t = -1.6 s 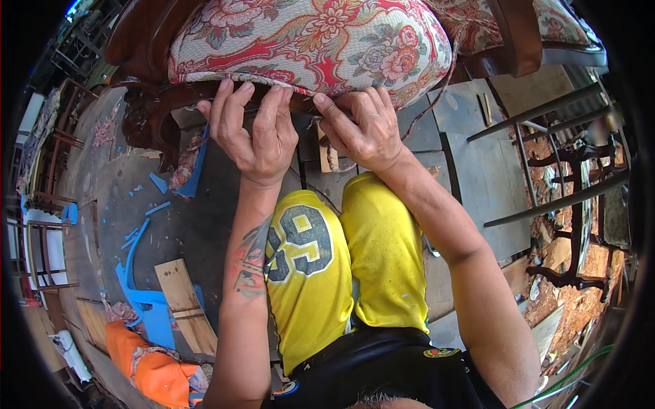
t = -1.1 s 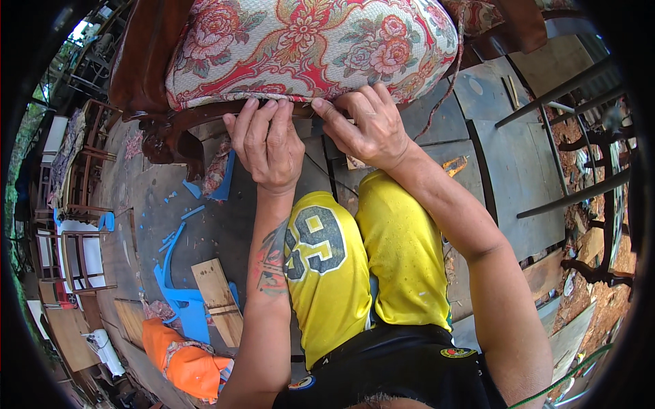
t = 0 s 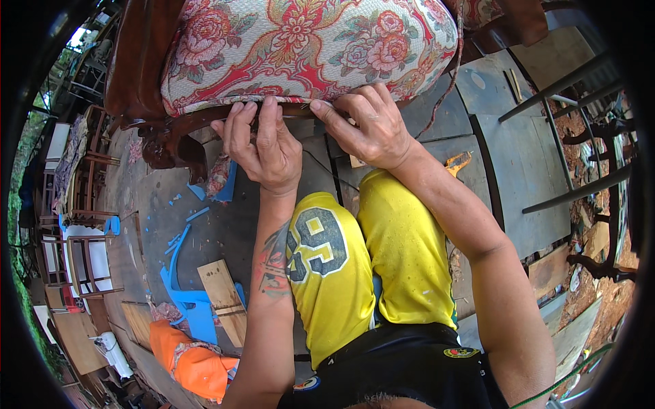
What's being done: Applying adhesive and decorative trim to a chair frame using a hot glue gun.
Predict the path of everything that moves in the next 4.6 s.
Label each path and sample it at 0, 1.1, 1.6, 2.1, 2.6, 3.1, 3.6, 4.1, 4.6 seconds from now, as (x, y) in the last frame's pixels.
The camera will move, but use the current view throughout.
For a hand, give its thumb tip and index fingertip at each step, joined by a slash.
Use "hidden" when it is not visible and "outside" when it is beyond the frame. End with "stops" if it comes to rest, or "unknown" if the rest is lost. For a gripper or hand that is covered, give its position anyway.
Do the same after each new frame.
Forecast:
floral fabric-covered trim cord: (302, 100) (305, 102) (302, 99) (300, 100) (301, 101) (305, 97) (310, 90) stops
left hand: (278, 108)/(270, 98) (274, 106)/(273, 98) (274, 105)/(272, 100) (271, 107)/(270, 100) (273, 106)/(271, 99) (279, 101)/(278, 94) (281, 98)/(282, 86) (281, 99)/(280, 86) (294, 96)/(283, 89)
right hand: (335, 121)/(314, 103) (336, 132)/(318, 108) (336, 127)/(317, 102) (333, 127)/(316, 103) (339, 125)/(317, 102) (346, 118)/(320, 97) (355, 109)/(324, 93) stops

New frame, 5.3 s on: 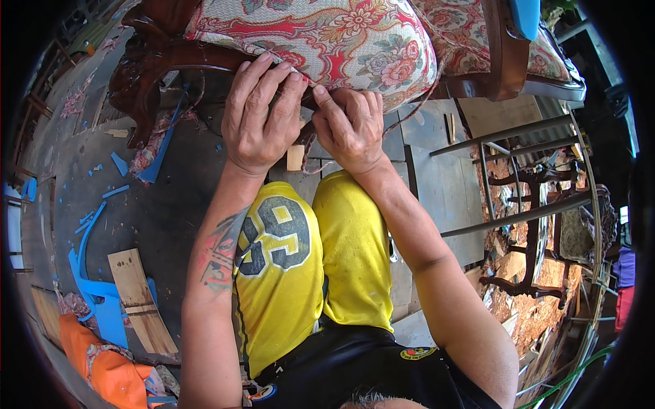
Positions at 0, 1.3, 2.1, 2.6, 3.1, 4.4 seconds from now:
left hand: (295, 83)/(301, 74) (291, 89)/(301, 82) (312, 95)/(317, 87) (302, 90)/(311, 83) (298, 92)/(296, 85) (118, 329)/(122, 324)
right hand: (325, 111)/(315, 86) (310, 118)/(307, 87) (332, 109)/(325, 88) stops

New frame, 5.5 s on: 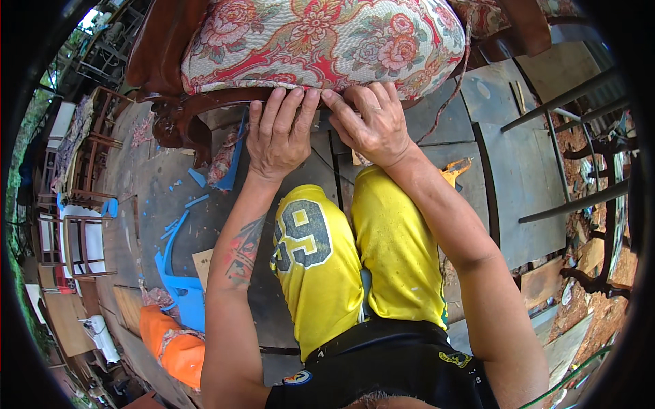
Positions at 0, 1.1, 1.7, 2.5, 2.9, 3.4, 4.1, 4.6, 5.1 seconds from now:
left hand: (302, 111)/(316, 92) (299, 121)/(317, 96) (302, 121)/(319, 95) (282, 111)/(283, 84) (283, 115)/(293, 88) (291, 120)/(309, 94) (288, 120)/(313, 94) (292, 122)/(317, 95) (295, 121)/(319, 95)

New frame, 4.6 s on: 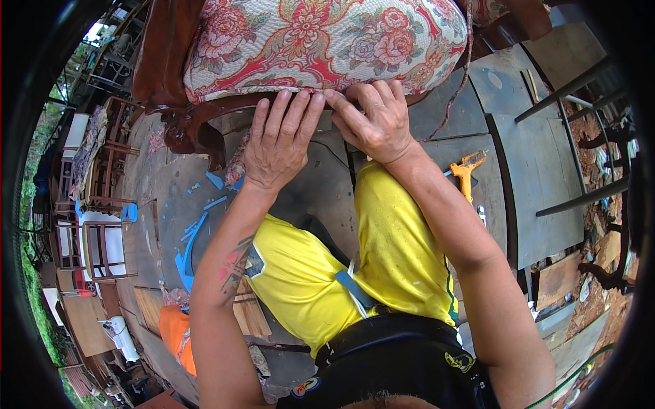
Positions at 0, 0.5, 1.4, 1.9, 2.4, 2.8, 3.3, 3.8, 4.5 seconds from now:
left hand: (298, 124)/(320, 96) (301, 122)/(322, 95) (301, 121)/(323, 95) (295, 121)/(318, 92) (300, 120)/(325, 94) (302, 119)/(327, 95) (300, 120)/(323, 95) (277, 115)/(279, 95) (290, 78)/(244, 81)

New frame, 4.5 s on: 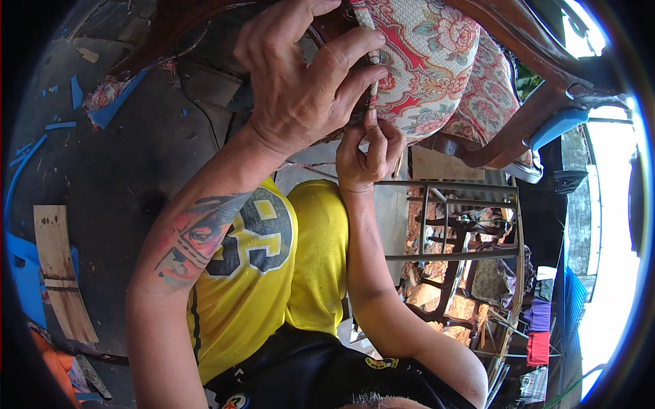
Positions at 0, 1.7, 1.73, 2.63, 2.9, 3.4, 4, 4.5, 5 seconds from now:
floral fabric-covered trim cord: (372, 99) (359, 97) (358, 98) (341, 96) stops
left hand: (359, 67)/(364, 36) (342, 96)/(363, 92) (339, 97)/(361, 97) (307, 99)/(341, 97) (304, 96)/(340, 97) (309, 99)/(344, 100) (307, 102)/(344, 101) (310, 101)/(343, 101) (304, 98)/(344, 100)
right hand: (366, 124)/(369, 107) (350, 124)/(361, 106) (349, 124)/(359, 106) (331, 121)/(353, 106) stops

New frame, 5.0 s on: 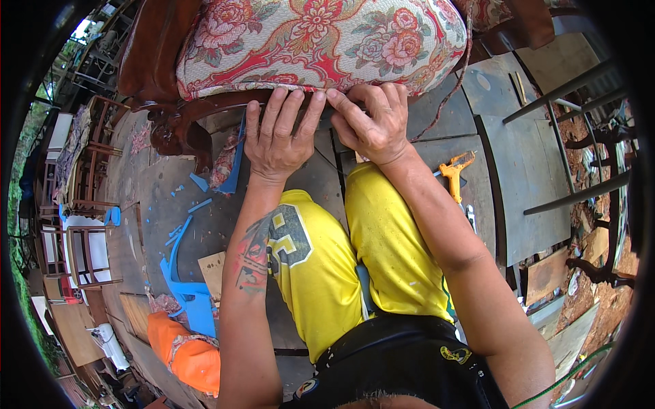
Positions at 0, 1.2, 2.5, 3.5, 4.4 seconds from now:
floral fabric-covered trim cord: (324, 90) (326, 89) (339, 81) (345, 107) (387, 125)
left hand: (304, 113)/(324, 94) (302, 112)/(321, 94) (324, 111)/(337, 86) (298, 111)/(322, 93) (299, 108)/(319, 92)
right hand: (339, 113)/(329, 93) (339, 112)/(329, 93) (362, 93)/(347, 88) (365, 113)/(362, 118) (418, 150)/(417, 148)

